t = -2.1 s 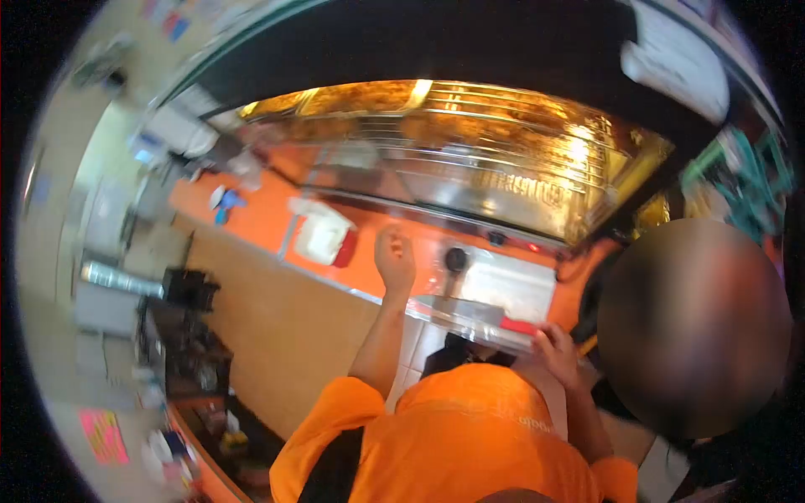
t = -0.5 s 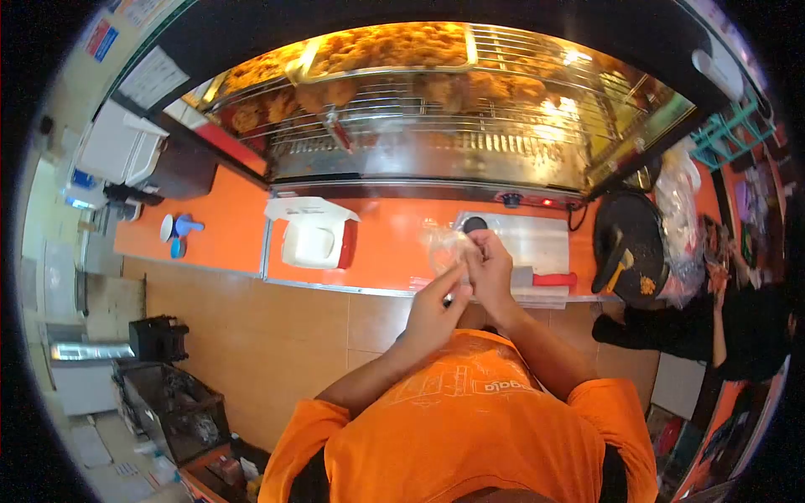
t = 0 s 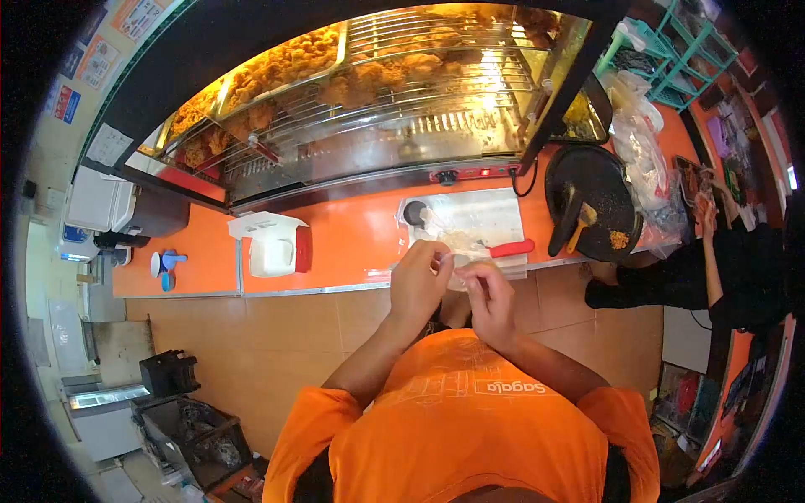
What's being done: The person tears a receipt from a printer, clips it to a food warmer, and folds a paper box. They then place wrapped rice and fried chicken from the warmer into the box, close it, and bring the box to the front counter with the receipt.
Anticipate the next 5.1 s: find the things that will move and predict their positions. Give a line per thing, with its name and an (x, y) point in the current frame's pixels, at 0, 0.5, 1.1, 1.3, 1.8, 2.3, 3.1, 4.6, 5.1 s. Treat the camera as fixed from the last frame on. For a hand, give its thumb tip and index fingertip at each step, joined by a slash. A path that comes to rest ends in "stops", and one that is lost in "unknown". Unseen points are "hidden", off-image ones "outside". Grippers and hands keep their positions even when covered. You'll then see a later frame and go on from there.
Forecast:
rounded fried chicken piece: (195, 153) (195, 153) (195, 153) (195, 153) (185, 166) (209, 221) (232, 233) (256, 238) (242, 229)
left hand: (452, 254)/(445, 250) (481, 295)/(478, 289) (347, 346)/(344, 337) (269, 343)/(268, 336) (212, 332)/(215, 331) (214, 328)/(216, 327) (214, 311)/(217, 308) (223, 281)/(228, 283) (223, 272)/(227, 273)
right hand: (476, 272)/(474, 263) (498, 232)/(439, 239) (277, 223)/(292, 200) (188, 208)/(182, 178) (180, 181)/(165, 160) (190, 213)/(192, 215) (217, 225)/(216, 219) (244, 229)/(246, 224) (227, 221)/(233, 210)

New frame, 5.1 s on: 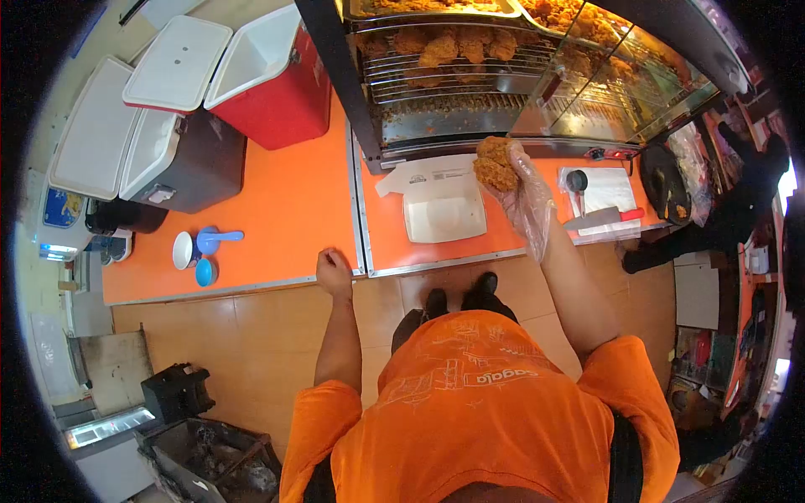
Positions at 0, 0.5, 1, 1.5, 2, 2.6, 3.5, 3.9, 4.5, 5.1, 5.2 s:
rounded fried chicken piece: (496, 165) (496, 159) (491, 152) (466, 152) (372, 69) (386, 71) stops
tapered golden fried chicken piece: (438, 52) (438, 52) (438, 52) (438, 52) (438, 52) (441, 49) (482, 94) (457, 49) (439, 51) stops
left hand: (332, 246)/(332, 248) (331, 242)/(330, 247) (328, 240)/(328, 246) (329, 242)/(328, 247) (334, 233)/(334, 242) (333, 235)/(332, 243) (337, 232)/(336, 240) stops
right hand: (516, 146)/(497, 137) (525, 140)/(500, 130) (481, 160)/(506, 125) (470, 130)/(465, 122) (367, 51)/(396, 37) (425, 52)/(459, 36) (496, 81)/(479, 75) (444, 49)/(466, 40) (502, 44)/(526, 42) (513, 39)/(521, 41) (513, 39)/(522, 42)

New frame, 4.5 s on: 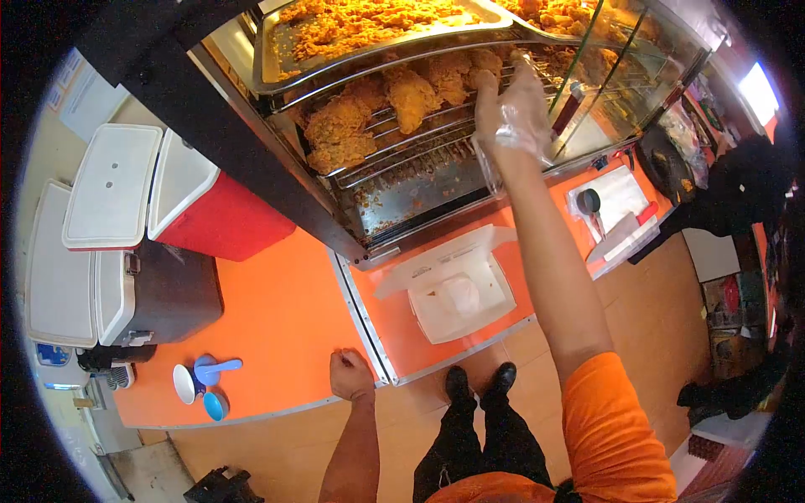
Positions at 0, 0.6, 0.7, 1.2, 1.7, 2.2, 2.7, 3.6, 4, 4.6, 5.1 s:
rounded fried chicken piece: (342, 151) (342, 151) (342, 151) (342, 151) (342, 151) (342, 151) (342, 151) (319, 127) (330, 124) stops
tapered golden fried chicken piece: (410, 98) (410, 98) (410, 98) (410, 98) (410, 98) (410, 98) (410, 98) (410, 98) (410, 98) (434, 98) (434, 98)
broad fried chicken piece: hidden hidden hidden (510, 69) (502, 130) (516, 63) (511, 61) (502, 58) stops
right hand: (489, 69)/(516, 59) (491, 58)/(499, 57) (492, 58)/(500, 58) (517, 94)/(526, 82) (536, 120)/(512, 105) (500, 49)/(535, 49) (424, 79)/(446, 55) (318, 144)/(304, 97) (359, 123)/(379, 72) (456, 90)/(456, 79) (431, 100)/(445, 86)

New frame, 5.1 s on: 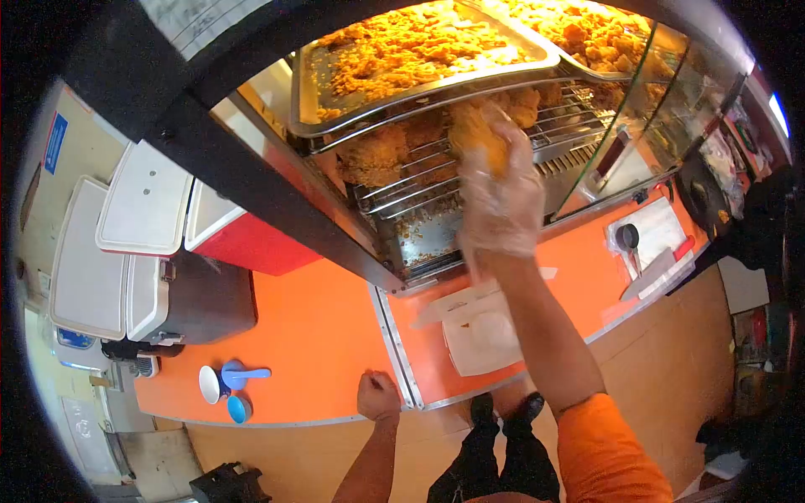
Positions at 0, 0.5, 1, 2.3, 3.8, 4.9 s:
tapered golden fried chicken piece: (478, 137) (443, 145) stops
craggy fried chicken piece: (485, 119) (485, 119) (485, 120) (529, 185) (489, 126) (489, 126)
small oval fried chicken piece: (522, 106) (522, 106) (522, 106) (522, 106) (526, 109) (551, 164)
right hand: (475, 143)/(489, 125) (506, 128)/(528, 98) (484, 119)/(483, 88) (550, 169)/(528, 152) (527, 108)/(546, 89) (586, 148)/(543, 125)

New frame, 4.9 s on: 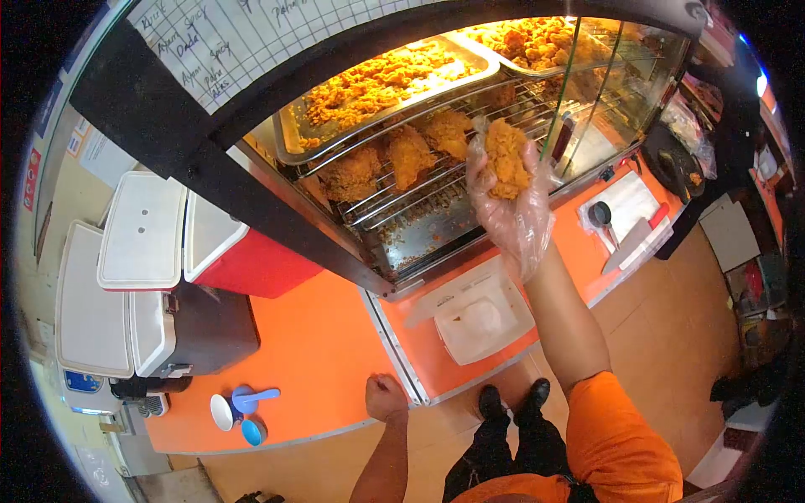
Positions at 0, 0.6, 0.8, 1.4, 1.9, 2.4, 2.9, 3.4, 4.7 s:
small oval fried chicken piece: (506, 158) (514, 273) (524, 307) (505, 310) (502, 306) (503, 302) (500, 301) (522, 302) hidden
right hand: (534, 139)/(494, 126) (533, 252)/(506, 245) (525, 290)/(524, 279) (528, 287)/(530, 283) (506, 317)/(504, 287) (505, 312)/(513, 294) (498, 307)/(509, 289) (535, 298)/(520, 292) (461, 105)/(484, 83)

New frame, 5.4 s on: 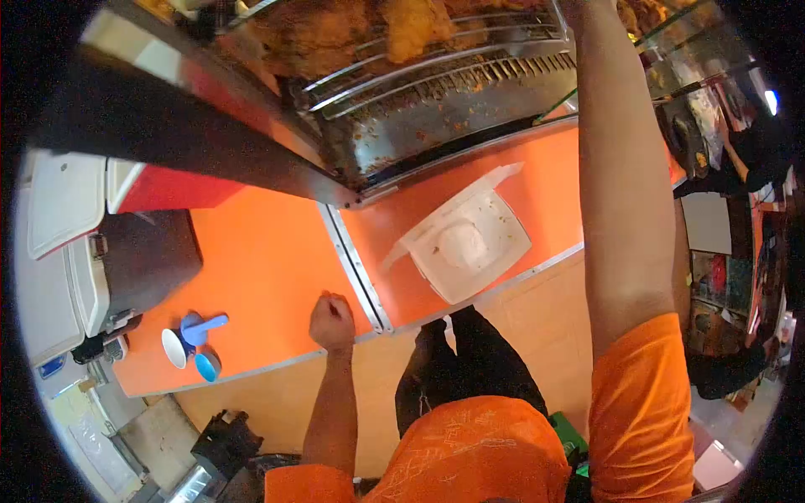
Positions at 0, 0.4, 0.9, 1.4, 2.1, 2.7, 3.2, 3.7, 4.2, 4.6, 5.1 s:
broad fried chicken piece: hidden hidden (593, 27) (506, 204) (491, 241) (493, 231) (511, 230) (551, 242) (523, 248) (591, 40) hidden
left hand: (333, 292)/(332, 296) (335, 294)/(336, 299) (335, 293)/(335, 302) (335, 293)/(335, 304) (336, 293)/(335, 303) (446, 301)/(440, 296) (468, 276)/(464, 264) (428, 294)/(423, 288) (340, 325)/(339, 319) (337, 305)/(336, 306) (338, 309)/(335, 309)
right hand: outside outside (587, 16)/(630, 24) (547, 213)/(509, 152) (496, 244)/(488, 221) (502, 251)/(508, 223) (521, 237)/(514, 218) (587, 226)/(539, 223) (544, 237)/(511, 216) (554, 32)/(571, 23) outside

